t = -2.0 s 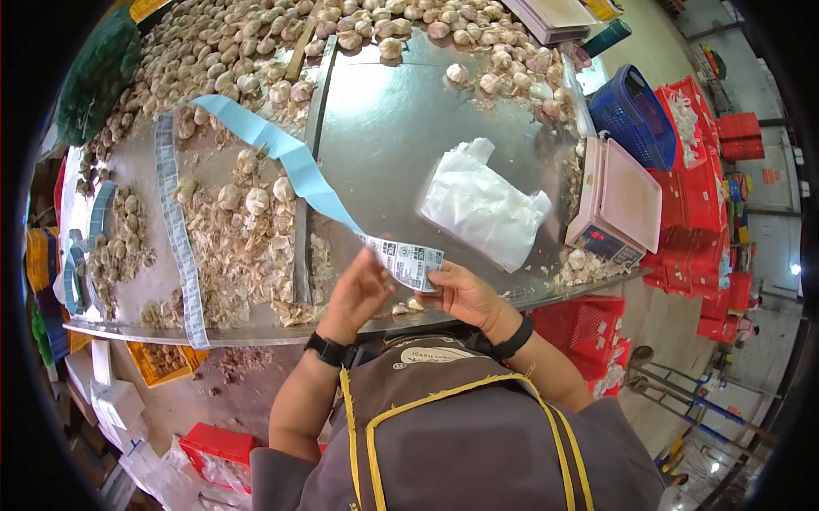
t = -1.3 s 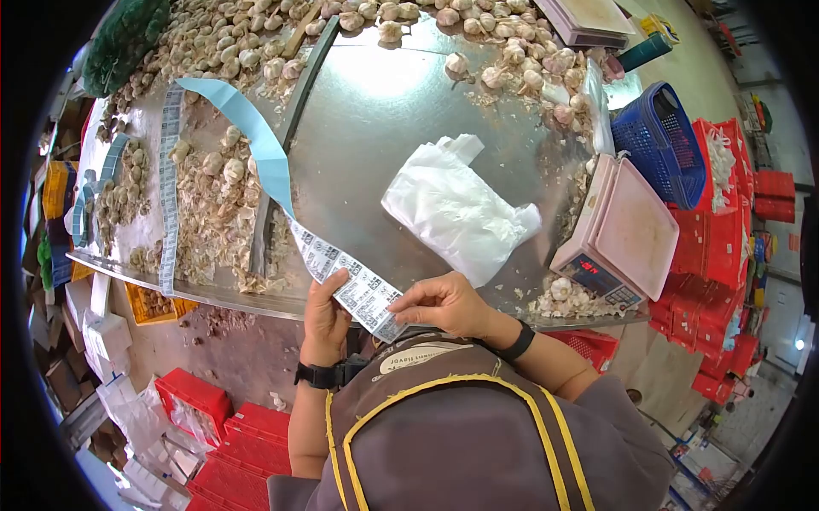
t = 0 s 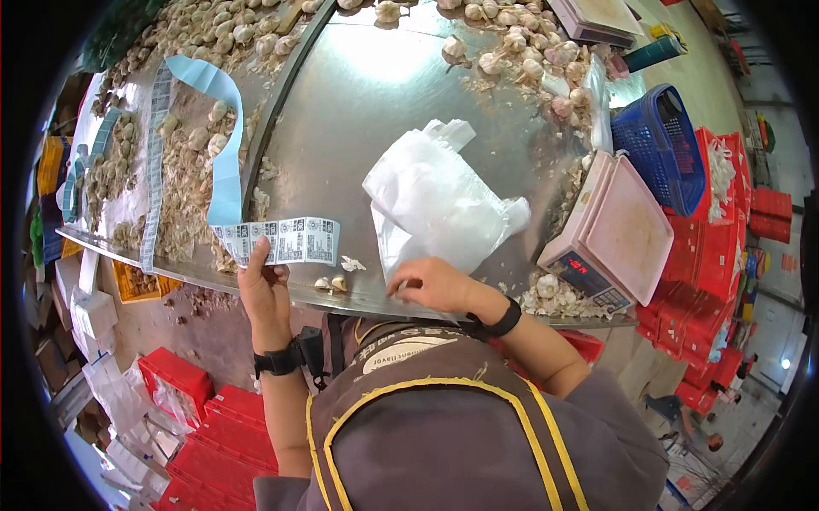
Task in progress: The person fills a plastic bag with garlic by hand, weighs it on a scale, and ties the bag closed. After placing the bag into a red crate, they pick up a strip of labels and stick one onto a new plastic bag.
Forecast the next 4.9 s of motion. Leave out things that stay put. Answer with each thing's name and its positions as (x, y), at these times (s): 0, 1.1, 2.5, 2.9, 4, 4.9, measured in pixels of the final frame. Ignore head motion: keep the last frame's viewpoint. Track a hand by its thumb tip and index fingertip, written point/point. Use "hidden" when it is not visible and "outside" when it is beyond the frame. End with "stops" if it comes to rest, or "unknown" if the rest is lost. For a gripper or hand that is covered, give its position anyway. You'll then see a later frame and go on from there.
long blue-backed label strip: (227, 172) (251, 153) (248, 148) (244, 153) (259, 147) (246, 144)
thin white plastic bag: (409, 249) (386, 271) stops
thin white plastic bag: (448, 198) (448, 198) (432, 187) (431, 194) (417, 238) (417, 238)
small printed label: (322, 241) (404, 219) (423, 197) (426, 198) hidden hidden
small printed label: hidden hidden (304, 233) (310, 238) (367, 252) (432, 192)
left hand: (262, 238)/(260, 236) (315, 223)/(314, 220) (279, 230)/(280, 231) (283, 234)/(284, 233) (336, 213)/(347, 207) (296, 214)/(302, 210)
right hand: (401, 300)/(395, 296) (413, 230)/(406, 217) (431, 208)/(438, 199) (445, 187)/(452, 179) (381, 252)/(366, 222) (443, 185)/(440, 178)

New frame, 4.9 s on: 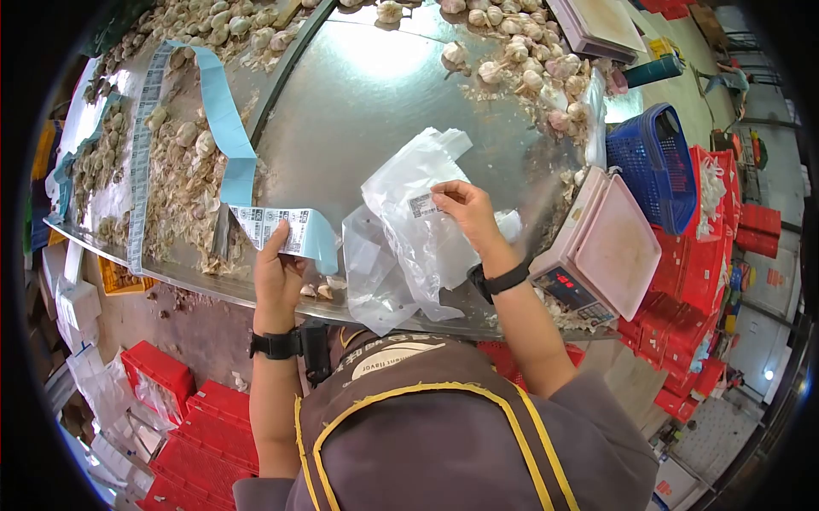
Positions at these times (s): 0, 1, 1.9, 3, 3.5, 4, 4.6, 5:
long blue-backed label strip: (235, 147) (308, 114) (304, 126) (285, 182) (291, 178) (227, 203) stops
thin white plastic bag: (425, 189) (425, 189) (429, 206) (382, 317) (382, 317) (382, 317) (382, 317) hidden
thin white plastic bag: hidden hidden hidden (423, 232) (423, 232) (423, 232) (405, 229) (375, 276)
small printed label: hidden hidden hidden (356, 277) (361, 291) (421, 202) hidden hidden
left hand: (285, 224)/(291, 219) (369, 248)/(370, 238) (297, 240)/(298, 223) (345, 249)/(349, 239) (343, 240)/(357, 235) (288, 241)/(297, 240) (269, 236)/(277, 236) (266, 234)/(275, 232)
right hand: (437, 199)/(433, 191) (439, 189)/(438, 184) (446, 204)/(453, 195) (370, 266)/(356, 232) (383, 294)/(372, 278) (424, 200)/(436, 175) (398, 253)/(403, 247) (415, 232)/(413, 221)

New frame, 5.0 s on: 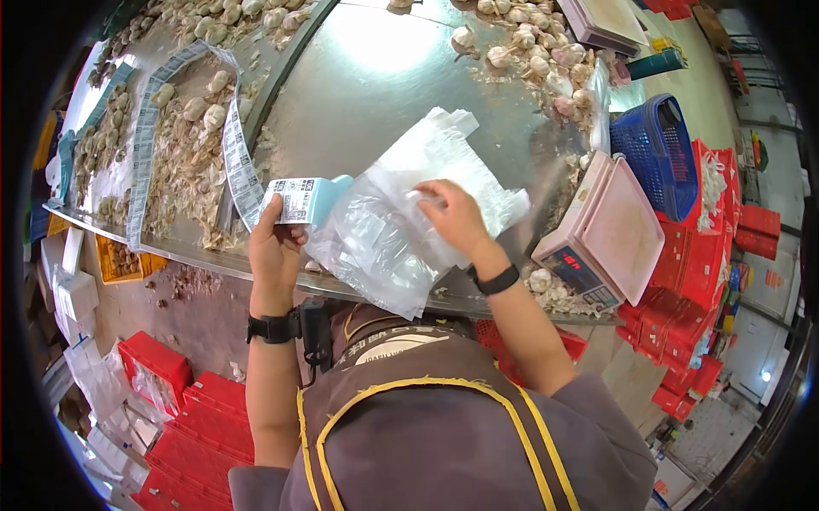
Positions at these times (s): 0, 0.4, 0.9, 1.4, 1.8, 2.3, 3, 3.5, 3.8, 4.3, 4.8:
long blue-backed label strip: (238, 160) (265, 145) (279, 133) (241, 152) (241, 151) (239, 154) (237, 142) (286, 113) (286, 124) (246, 141) (238, 145)
thin white plastic bag: (461, 166) (461, 166) (461, 166) (461, 166) (461, 166) (441, 174) (383, 268) stops
thin white plastic bag: hidden hidden hidden hidden hidden hidden (448, 168) (448, 168) (448, 168) (448, 168) (442, 184)
small printed label: (297, 201) (368, 227) (370, 221) (429, 174) (433, 170) (432, 178) hidden hidden hidden hidden hidden
small printed label: hidden hidden hidden hidden hidden hidden (287, 191) (352, 236) (363, 237) (442, 175) (438, 177)
left hand: (276, 197)/(286, 196) (350, 204)/(359, 206) (344, 205)/(351, 207) (310, 201)/(312, 205) (306, 199)/(308, 204) (284, 196)/(288, 199) (260, 190)/(269, 189) (318, 183)/(341, 180) (328, 192)/(342, 186) (274, 196)/(287, 197) (254, 200)/(265, 199)
right hand: (427, 202)/(425, 191) (386, 231)/(371, 193) (406, 234)/(400, 218) (442, 169)/(438, 163) (444, 167)/(451, 152) (454, 174)/(465, 167) (468, 158)/(470, 145) (372, 232)/(353, 197) (372, 248)/(365, 237) (447, 174)/(458, 158) (462, 173)/(473, 170)

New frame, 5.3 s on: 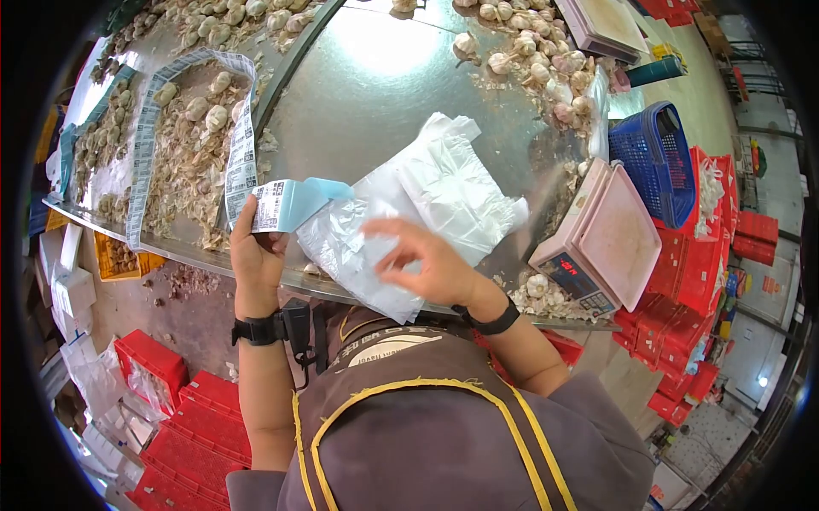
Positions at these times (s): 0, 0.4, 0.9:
long blue-backed label strip: (241, 147) (264, 145) (282, 137)
left hand: (251, 198)/(263, 197) (318, 199)/(327, 202) (329, 194)/(345, 193)
right hand: (386, 278)/(369, 239) (369, 215)/(361, 177) (380, 254)/(368, 236)

